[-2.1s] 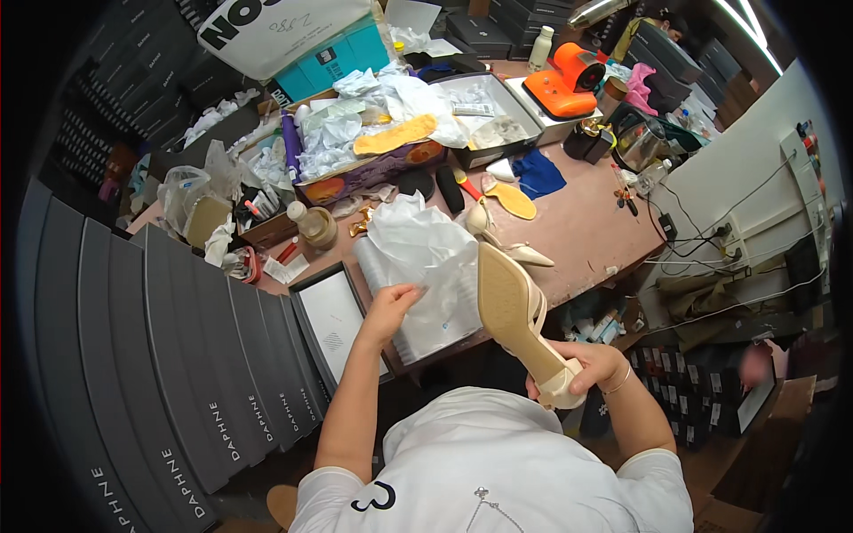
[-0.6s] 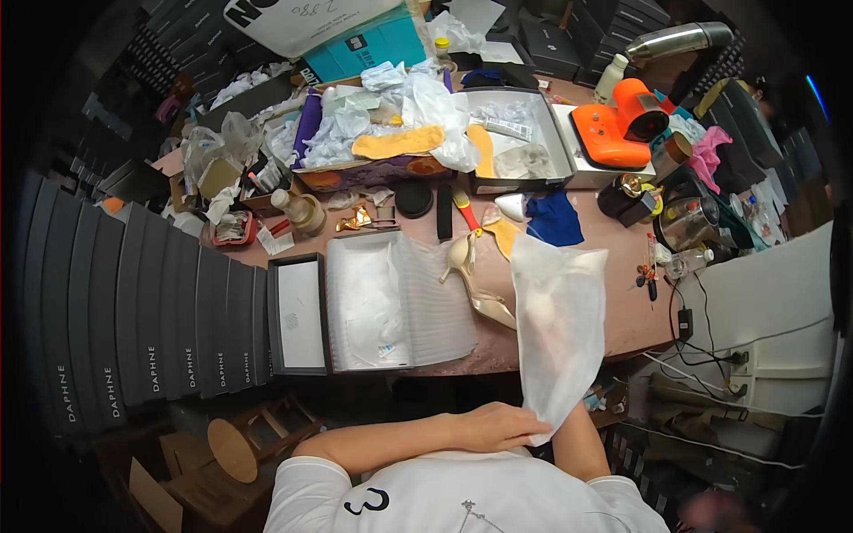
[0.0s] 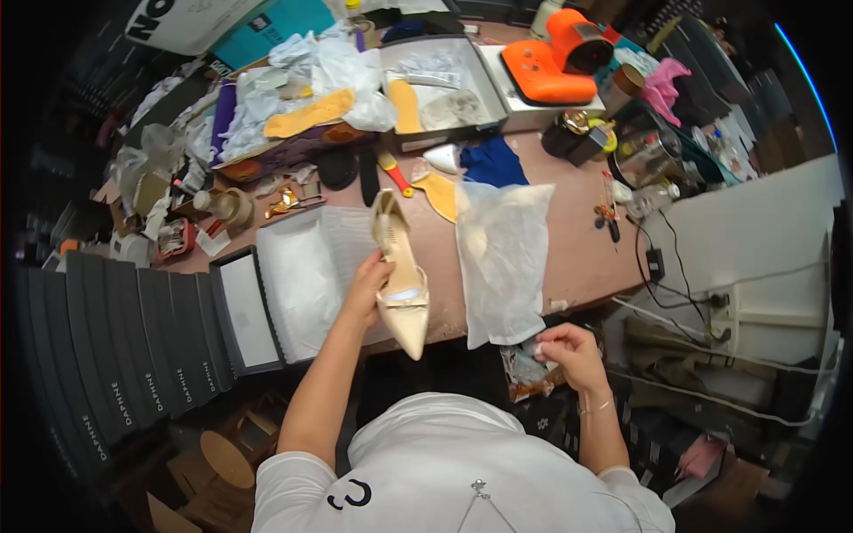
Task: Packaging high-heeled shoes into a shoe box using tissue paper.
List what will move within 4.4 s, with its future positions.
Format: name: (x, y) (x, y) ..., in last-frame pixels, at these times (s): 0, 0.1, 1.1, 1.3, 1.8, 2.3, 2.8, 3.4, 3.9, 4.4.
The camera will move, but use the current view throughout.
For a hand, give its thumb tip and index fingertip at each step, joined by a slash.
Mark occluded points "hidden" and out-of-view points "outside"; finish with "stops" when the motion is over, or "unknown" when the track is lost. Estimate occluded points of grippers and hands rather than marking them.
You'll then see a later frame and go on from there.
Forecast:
cream high-heeled shoe: (400, 276) (377, 305) (435, 341) (437, 353) (370, 423) (288, 398) (330, 382) (267, 360) (189, 291) (449, 310)
white translucent shoe bag: (304, 282) (304, 282) (304, 282) (304, 282) (331, 276) (223, 299) (296, 340) (304, 384) (198, 324) (440, 316)
small clear sachet: hidden hidden hidden hidden hidden hidden hidden hidden (286, 315) (329, 285)
left hand: (392, 265)/(397, 247) (371, 293)/(377, 272) (331, 249)/(326, 252) (296, 244)/(302, 241) (335, 229)/(335, 231) (241, 314)/(242, 326) (291, 344)/(294, 328) (370, 485)/(382, 484) (229, 358)/(223, 337) (334, 301)/(335, 285)
right hand: (544, 347)/(540, 336) (564, 334)/(562, 334) (445, 416)/(436, 357) (431, 435)/(429, 366) (377, 494)/(386, 427) (326, 456)/(307, 356) (384, 431)/(347, 372) (267, 384)/(270, 331) (312, 395)/(295, 374) (438, 341)/(441, 307)

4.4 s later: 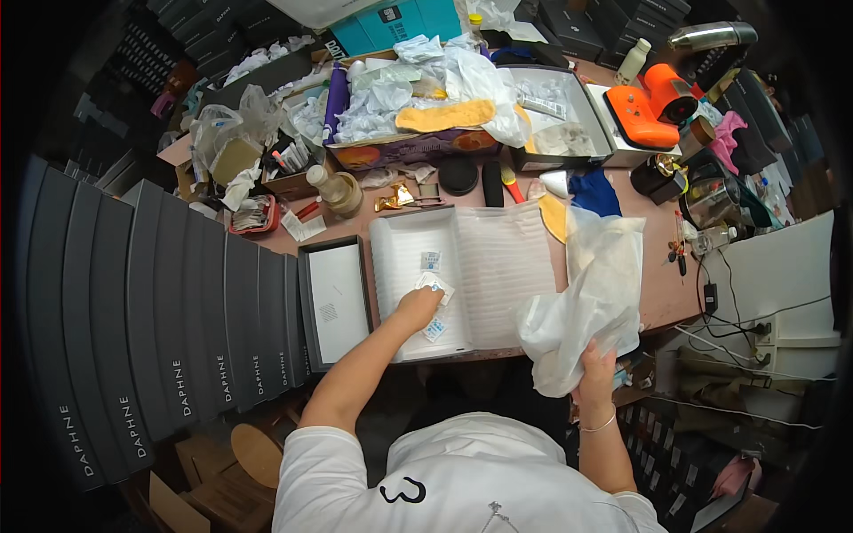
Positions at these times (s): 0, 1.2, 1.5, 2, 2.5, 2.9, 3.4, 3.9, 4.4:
cream high-heeled shoe: (596, 313) (446, 278) (447, 290) (446, 286) (451, 315) (459, 344) (447, 342) (435, 320) (426, 344)
white translucent shoe bag: (580, 320) (451, 288) (453, 300) (468, 299) (449, 325) (483, 333) (459, 325) (423, 314) (430, 336)
small clear sachet: (435, 286) hidden hidden hidden hidden (428, 263) stops
left hand: (438, 303)/(441, 287) (440, 325)/(431, 299) (426, 320)/(424, 300) (407, 357)/(392, 331) (364, 282)/(391, 274) (456, 337)/(470, 307) (437, 319)/(450, 302) (451, 360)/(446, 349) (403, 337)/(400, 351)
right hand: (589, 339)/(582, 312) (454, 387)/(461, 376) (470, 358)/(479, 347) (454, 339)/(449, 323) (498, 403)/(487, 369) (442, 422)/(442, 411) (460, 396)/(460, 345) (425, 336)/(419, 316) (495, 327)/(494, 322)

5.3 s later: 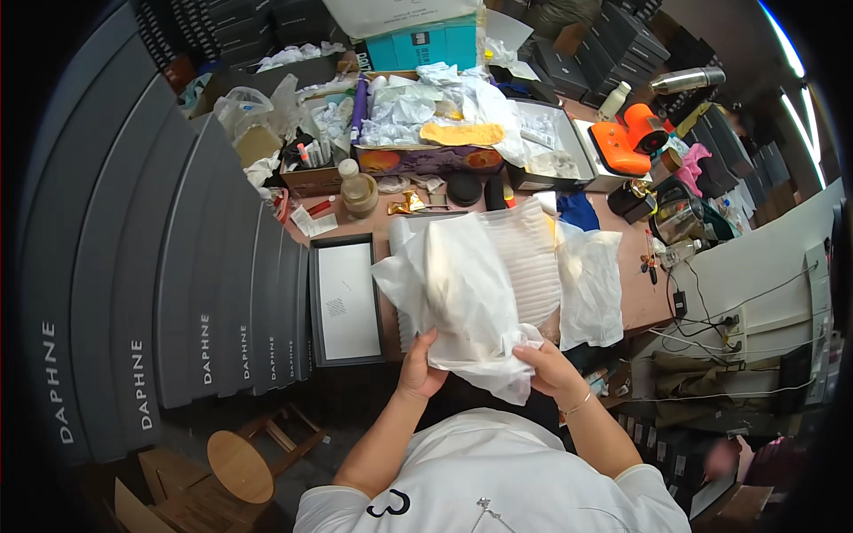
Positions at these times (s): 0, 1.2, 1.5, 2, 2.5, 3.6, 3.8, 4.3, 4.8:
cream high-heeled shoe: (449, 286) (457, 315) (461, 309) (486, 282) (506, 279) (492, 274) (422, 281) (418, 298) hidden
white translucent shoe bag: (464, 304) (461, 319) (470, 317) (497, 313) (493, 288) (483, 287) (428, 284) (422, 302) hidden
white ribbed foam sheet: (524, 260) (524, 260) (524, 260) (524, 260) (524, 260) (524, 260) (524, 260) (517, 251) (507, 261)
left hand: (433, 329)/(444, 311) (456, 366)/(450, 342) (465, 360)/(473, 345) (421, 349)/(396, 309) (446, 356)/(468, 356) (464, 367)/(449, 344) (388, 358)/(399, 361) (463, 366)/(462, 358) (436, 329)/(425, 300)
right hand: (512, 354)/(499, 348) (461, 355)/(455, 337) (456, 349)/(454, 328) (485, 360)/(489, 327) (486, 356)/(497, 321) (491, 287)/(491, 268) (433, 321)/(440, 289) (433, 342)/(432, 321) (428, 287)/(428, 285)

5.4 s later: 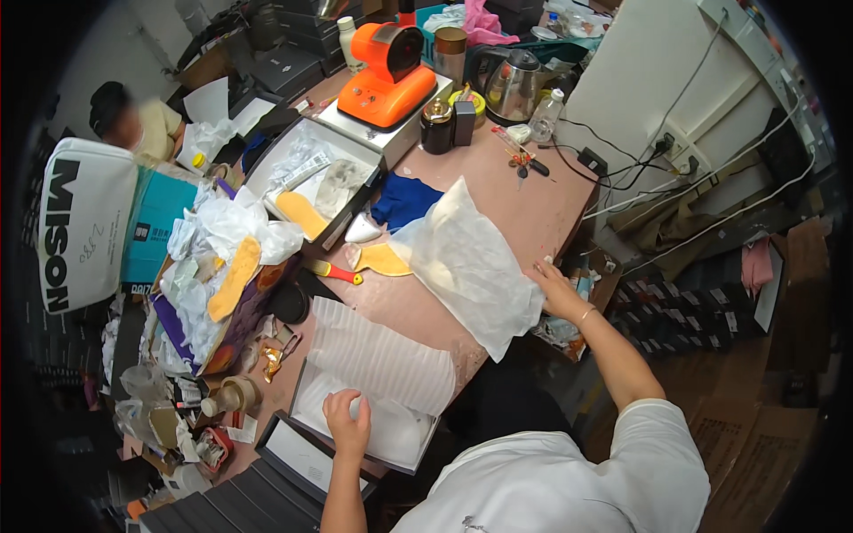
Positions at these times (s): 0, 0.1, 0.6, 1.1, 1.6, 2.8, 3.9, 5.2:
cream high-heeled shoe: (450, 247) (450, 247) (450, 247) (463, 258) (333, 452) outside (387, 512) (361, 404)
white translucent shoe bag: (471, 269) (468, 265) (457, 252) (467, 271) (354, 441) outside outside (361, 401)
left hand: (371, 402)/(361, 393) (386, 392)/(379, 384) (461, 302)/(459, 293) (491, 361)/(485, 345) (287, 481)/(292, 454) outside/(393, 524) outside (377, 382)/(367, 383)
right hand: (540, 300)/(533, 265) (537, 285)/(534, 265) (479, 291)/(468, 283) (455, 295)/(454, 276) (432, 485)/(396, 469) outside outside (457, 408)/(446, 406)

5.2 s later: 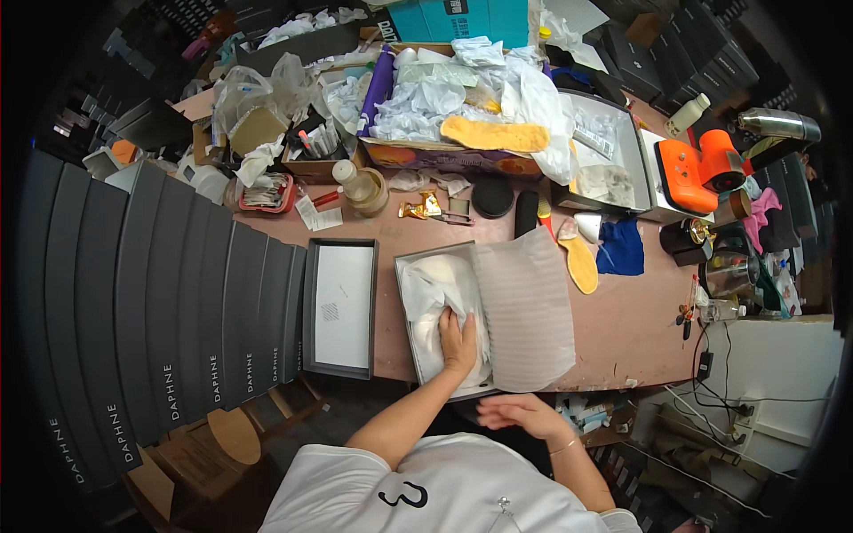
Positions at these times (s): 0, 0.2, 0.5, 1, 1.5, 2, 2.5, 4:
gray shoe box base: (445, 322) (445, 322) (445, 322) (445, 322) (423, 319) (610, 352) hidden (650, 347)
gray DAPHNE shoe box lid: (341, 308) (341, 308) (337, 305) (477, 335) (418, 320) (631, 352) hidden (669, 353)
white ribbed foam sheet: (520, 310) (523, 308) (429, 325) (413, 283) hidden hidden hidden hidden
left hand: (470, 317)/(455, 306) (468, 328)/(458, 311) (379, 338)/(366, 326) (412, 386)/(407, 354) (377, 321)/(380, 316) (550, 400)/(563, 371) (415, 414)/(414, 382) (403, 345)/(410, 336)
right hand: (503, 402)/(495, 391) (541, 355)/(540, 341) (422, 352)/(427, 306) (502, 347)/(507, 323) (438, 327)/(456, 317) (636, 371)/(635, 352) (621, 291)/(657, 229) (506, 345)/(501, 339)

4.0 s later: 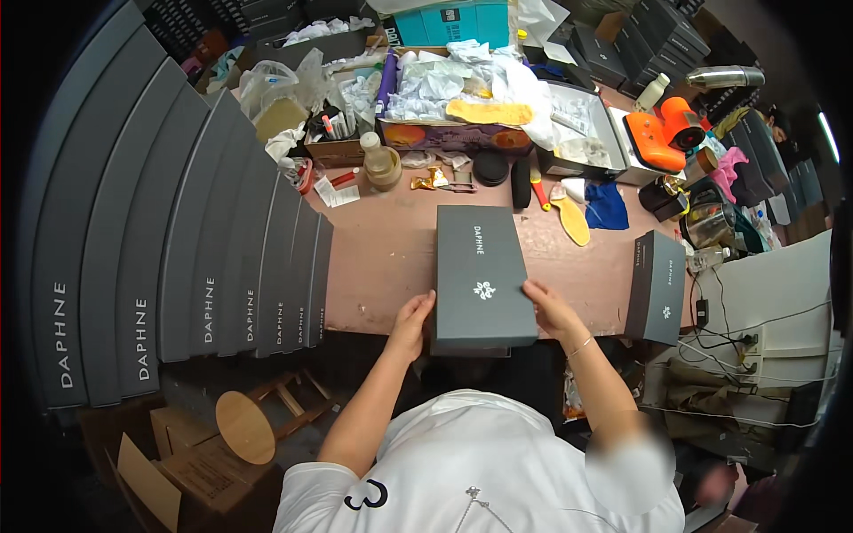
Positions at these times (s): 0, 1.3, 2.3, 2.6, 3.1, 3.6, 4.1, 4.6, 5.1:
gray shoe box base: (480, 300) (469, 291) (469, 291) (474, 286) (470, 275) (479, 264) stops
gray DAPHNE shoe box lid: (481, 273) (374, 256) stops
white ribbed foam sheet: hidden (423, 246) (471, 259) (511, 251) (474, 246) (505, 225) stops
shoe wrapped in white bag: hidden (515, 245) (563, 264) stops
cream high-heeled shoe: hidden hidden hidden (475, 288) (475, 288) (466, 289) (460, 254) (501, 236) (436, 300)
white translucent shoe bag: hidden hidden (481, 258) (481, 258) (481, 258) (462, 270) (461, 250) (319, 170) (376, 238)
left hand: (427, 294)/(431, 290) (429, 292)/(423, 274) (436, 286)/(427, 266) (432, 290)/(428, 279) (431, 282)/(421, 267) (431, 268)/(454, 266) (402, 252)/(429, 240) (340, 221)/(331, 212) (413, 275)/(453, 289)
right hand: (522, 282)/(514, 283) (525, 306)/(519, 298) (464, 293)/(469, 271) (503, 296)/(522, 265) (487, 272)/(507, 244) (468, 254)/(469, 215) (478, 310)/(480, 278) (521, 276)/(539, 238) (468, 309)/(461, 271)

